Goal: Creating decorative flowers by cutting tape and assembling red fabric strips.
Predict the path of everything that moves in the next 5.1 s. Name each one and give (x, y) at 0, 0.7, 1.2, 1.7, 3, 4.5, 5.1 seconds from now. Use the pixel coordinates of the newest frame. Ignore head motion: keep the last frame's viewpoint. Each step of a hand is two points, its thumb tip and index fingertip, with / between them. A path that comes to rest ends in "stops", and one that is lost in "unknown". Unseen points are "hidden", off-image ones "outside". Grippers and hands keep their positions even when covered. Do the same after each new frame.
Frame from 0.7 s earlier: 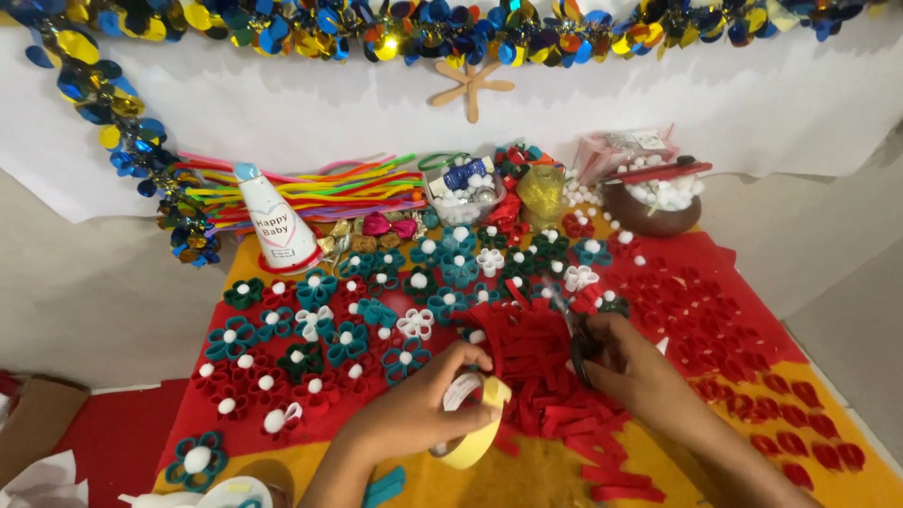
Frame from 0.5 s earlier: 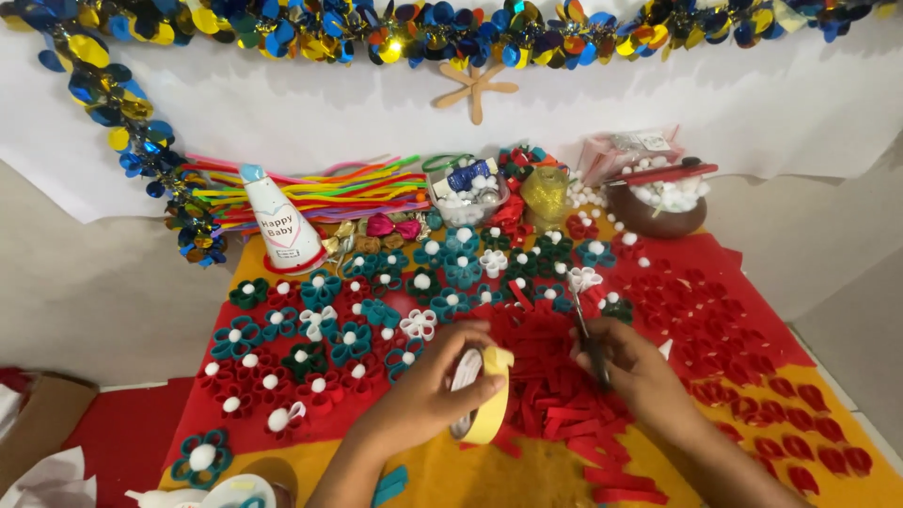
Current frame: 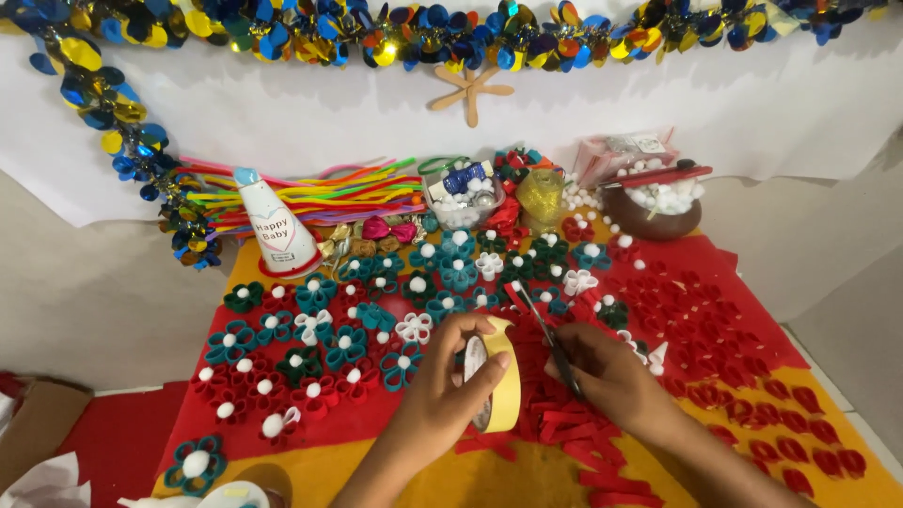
yellow tape roll: (492, 375) (503, 406) (509, 420) (508, 420) (495, 409) (500, 413) (492, 443)
black-handled scissors: (555, 349) (577, 366) (586, 388) (585, 393) (559, 371) (564, 374) (563, 345)
left hand: (500, 361)/(491, 333) (519, 424)/(518, 351) (522, 444)/(529, 368) (520, 442)/(528, 366) (497, 378)/(505, 361) (502, 388)/(516, 364) (499, 486)/(514, 406)
right hand: (552, 372)/(545, 352) (599, 399)/(578, 353) (597, 413)/(579, 386) (587, 419)/(578, 405) (570, 412)/(562, 359) (586, 399)/(566, 373) (576, 375)/(582, 323)

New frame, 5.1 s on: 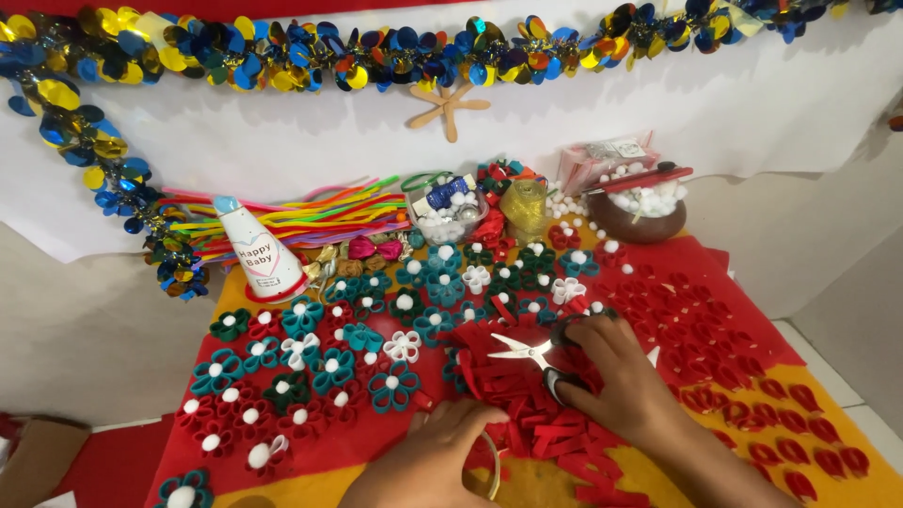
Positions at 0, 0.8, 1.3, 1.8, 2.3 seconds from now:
yellow tape roll: (477, 463) (460, 472) stops
black-handled scissors: (543, 358) (529, 387) (516, 409) (509, 482) (505, 481)
left hand: (488, 507)/(500, 424) (485, 399)/(483, 391) (433, 367)/(422, 334) (436, 362)/(424, 332) (470, 389)/(469, 352)
right hand: (561, 388)/(564, 335) (552, 411)/(544, 361) (546, 445)/(540, 399) (527, 475)/(520, 453) (528, 398)/(521, 385)

